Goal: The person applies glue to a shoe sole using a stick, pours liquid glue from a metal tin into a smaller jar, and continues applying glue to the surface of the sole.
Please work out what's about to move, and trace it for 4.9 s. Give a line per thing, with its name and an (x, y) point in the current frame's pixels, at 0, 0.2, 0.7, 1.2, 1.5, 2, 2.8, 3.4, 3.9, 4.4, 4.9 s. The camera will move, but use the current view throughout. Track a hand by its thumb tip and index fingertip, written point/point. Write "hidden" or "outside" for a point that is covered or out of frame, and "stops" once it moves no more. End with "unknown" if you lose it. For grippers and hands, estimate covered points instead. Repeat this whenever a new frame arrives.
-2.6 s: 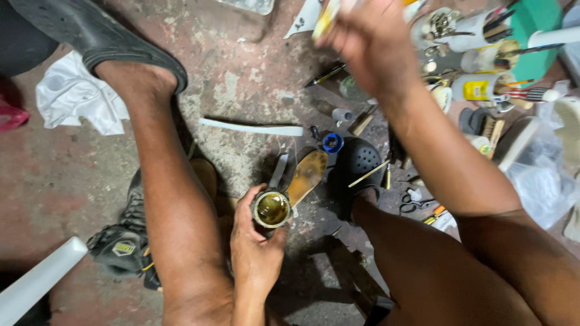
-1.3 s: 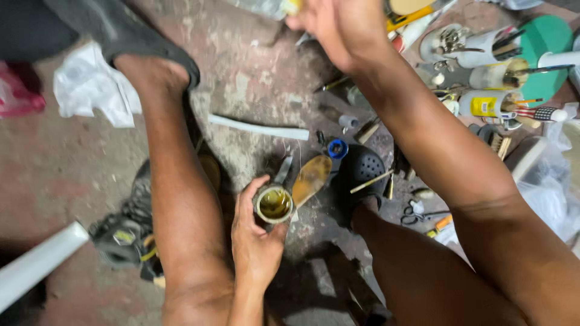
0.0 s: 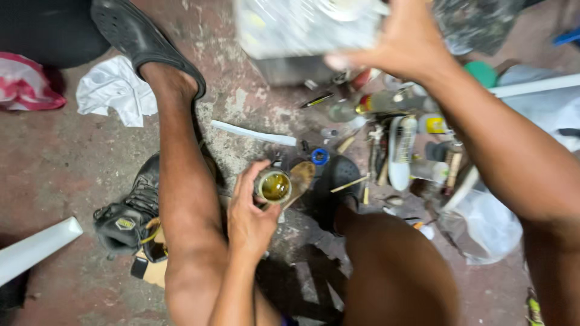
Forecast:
small glass glue jar: (274, 187) (269, 207) (311, 300) (317, 292) (317, 291) (316, 289) (314, 290) (310, 290) (310, 291) (310, 301) (311, 307)
rectangular metal glue tin: (308, 36) (483, 116) outside outside outside outside outside outside outside outside outside
left hand: (277, 205)/(263, 163) (277, 219)/(261, 180) (311, 306)/(298, 279) (314, 301)/(306, 275) (313, 302)/(308, 272) (313, 301)/(308, 270) (312, 300)/(305, 272) (311, 299)/(304, 273) (310, 299)/(304, 273) (311, 309)/(305, 283) (324, 315)/(311, 284)
right hand: (334, 65)/(351, 4) (513, 163)/(530, 13) outside/(464, 253) outside/(374, 290) outside/(365, 292) outside/(362, 286) outside/(359, 292) outside/(364, 293) outside/(374, 312) outside/(405, 318) outside

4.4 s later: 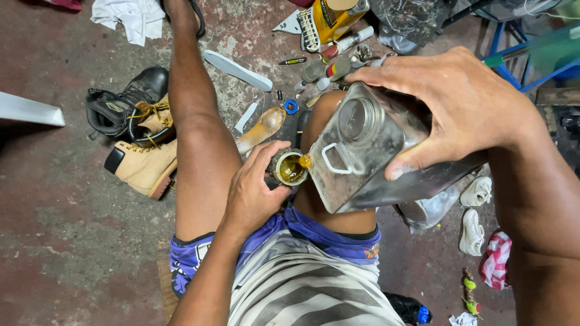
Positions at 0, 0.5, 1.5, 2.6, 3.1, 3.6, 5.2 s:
small glass glue jar: (287, 168) (288, 166) (293, 161) (214, 145) (174, 74) (213, 82) (220, 95)
rectangular metal glue tin: (385, 149) (392, 156) (416, 164) (442, 132) outside outside (243, 6)
left hand: (286, 185)/(285, 143) (298, 181)/(291, 138) (313, 184)/(300, 138) (257, 165)/(216, 107) (205, 84)/(165, 54) (219, 96)/(203, 53) (230, 111)/(212, 75)
right hand: (391, 176)/(358, 71) (419, 199)/(388, 77) (445, 204)/(425, 83) (468, 159)/(460, 61) outside (234, 9)/outside unknown

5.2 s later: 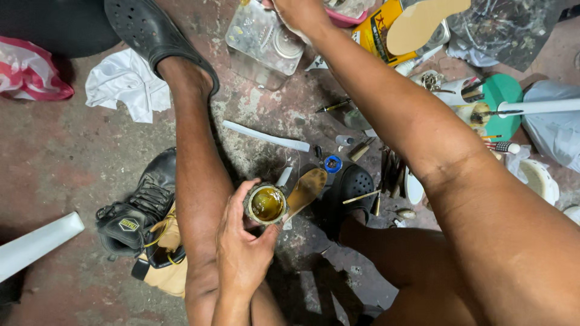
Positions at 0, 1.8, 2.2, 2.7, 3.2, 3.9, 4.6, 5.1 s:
small glass glue jar: (266, 204) (266, 203) (269, 208) (272, 203) (278, 203) (326, 214) (397, 187) (572, 263)
thin wooden stick: (362, 197) (362, 197) (362, 197) (354, 196) (355, 176) (347, 198) (426, 183) (455, 254)
white rubber shoe sole: (266, 137) (266, 137) (266, 137) (266, 137) (266, 137) (266, 137) (264, 133) (320, 290)
left hand: (279, 221)/(255, 179) (272, 224)/(252, 178) (277, 221)/(261, 179) (281, 218)/(267, 177) (287, 216)/(273, 172) (326, 230)/(317, 188) (266, 136)/(266, 134) (314, 299)/(324, 270)

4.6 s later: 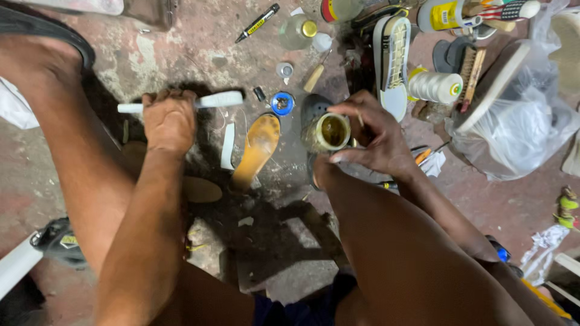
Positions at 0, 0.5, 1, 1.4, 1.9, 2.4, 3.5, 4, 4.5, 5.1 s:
small glass glue jar: (327, 132) (454, 175) (321, 314) (264, 282) (245, 275) (235, 280) stops
thin wooden stick: (359, 118) (361, 263) outside outside outside outside outside outside outside outside
white rubber shoe sole: (181, 103) outside outside outside outside outside outside outside outside outside
left hand: (186, 105)/(188, 101) outside outside outside outside outside outside outside outside outside
right hand: (333, 164)/(332, 111) (452, 283)/(522, 196) outside outside outside outside outside/(346, 315) outside/(332, 323) outside outside

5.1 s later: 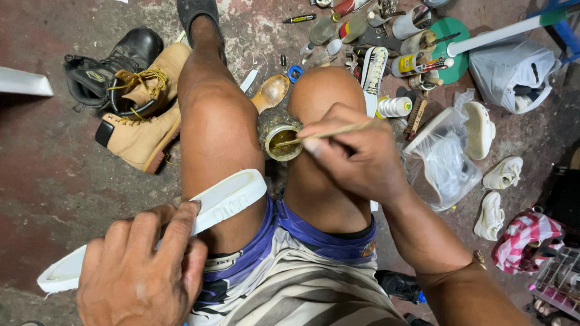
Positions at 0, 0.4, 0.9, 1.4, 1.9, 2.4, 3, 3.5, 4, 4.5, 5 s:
thin wooden stick: (326, 134) (382, 154) (338, 226) (325, 214) (321, 211) (318, 208) (319, 210) (325, 201) (321, 202) (319, 202) (327, 199)
right hand: (312, 143)/(306, 134) (366, 165)/(358, 163) (325, 226)/(321, 219) (309, 215)/(305, 209) (304, 212)/(300, 207) (304, 212)/(297, 206) (305, 215)/(299, 208) (311, 201)/(306, 197) (306, 201)/(297, 197) (301, 202)/(292, 197) (309, 197)/(301, 194)

